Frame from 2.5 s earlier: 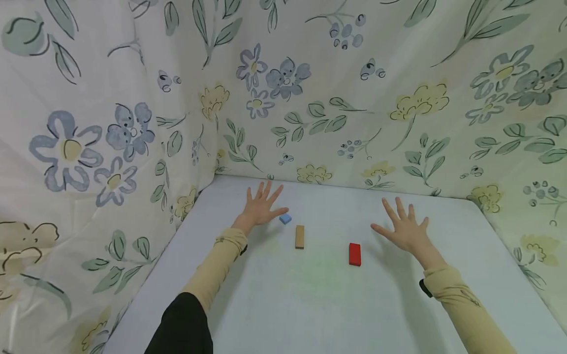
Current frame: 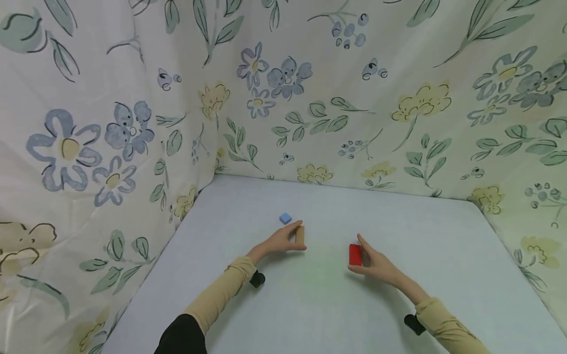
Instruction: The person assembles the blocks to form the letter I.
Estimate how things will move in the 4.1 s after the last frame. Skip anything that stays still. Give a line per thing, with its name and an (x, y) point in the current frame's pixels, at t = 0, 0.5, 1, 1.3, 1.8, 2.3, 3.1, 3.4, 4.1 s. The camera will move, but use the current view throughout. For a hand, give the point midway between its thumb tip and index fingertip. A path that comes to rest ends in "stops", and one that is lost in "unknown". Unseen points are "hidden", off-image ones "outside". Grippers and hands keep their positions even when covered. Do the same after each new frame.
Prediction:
red rectangular block: (355, 255) (355, 255) (354, 254) (354, 253) (354, 252) (356, 248) (347, 243) (345, 241) (337, 252)
right hand: (354, 252) (356, 257) (357, 257) (357, 257) (357, 255) (359, 251) (350, 246) (347, 245) (339, 255)

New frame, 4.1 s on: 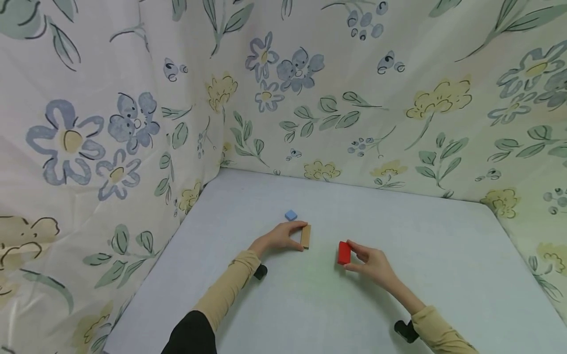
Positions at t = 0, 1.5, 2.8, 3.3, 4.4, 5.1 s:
red rectangular block: (345, 253) (337, 261) stops
right hand: (346, 256) (338, 265) stops

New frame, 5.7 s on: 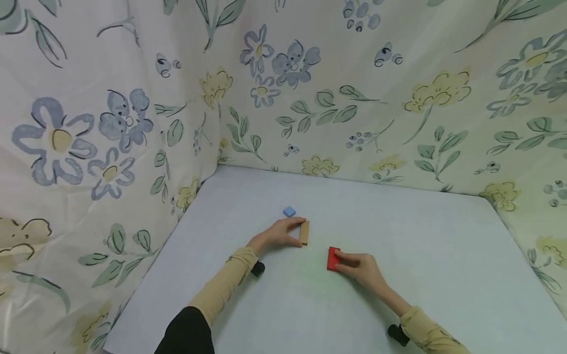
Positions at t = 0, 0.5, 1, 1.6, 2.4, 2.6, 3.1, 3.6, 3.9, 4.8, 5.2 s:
long natural wood block: (304, 232) (305, 232) (304, 232) (304, 233) (306, 233) (308, 232) (312, 229) (317, 228) (319, 228) (333, 228) (336, 229)

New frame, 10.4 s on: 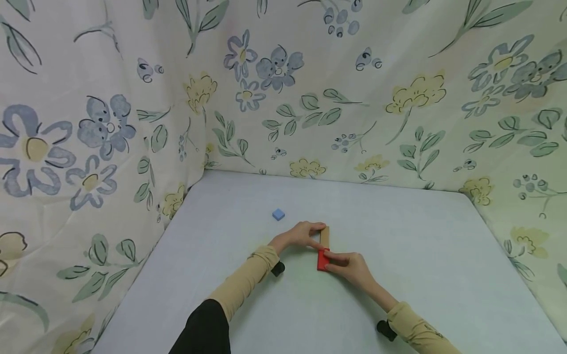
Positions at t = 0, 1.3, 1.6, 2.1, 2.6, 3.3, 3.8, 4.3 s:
left hand: (325, 238) (325, 239) (325, 239) (326, 239) (326, 238) (323, 237) (319, 235) (310, 228)
right hand: (325, 261) (325, 251) stops

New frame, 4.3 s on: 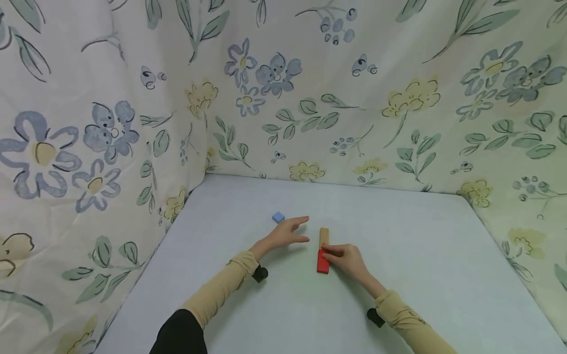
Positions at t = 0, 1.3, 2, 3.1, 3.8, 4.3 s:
left hand: (309, 229) (282, 214) (277, 216) stops

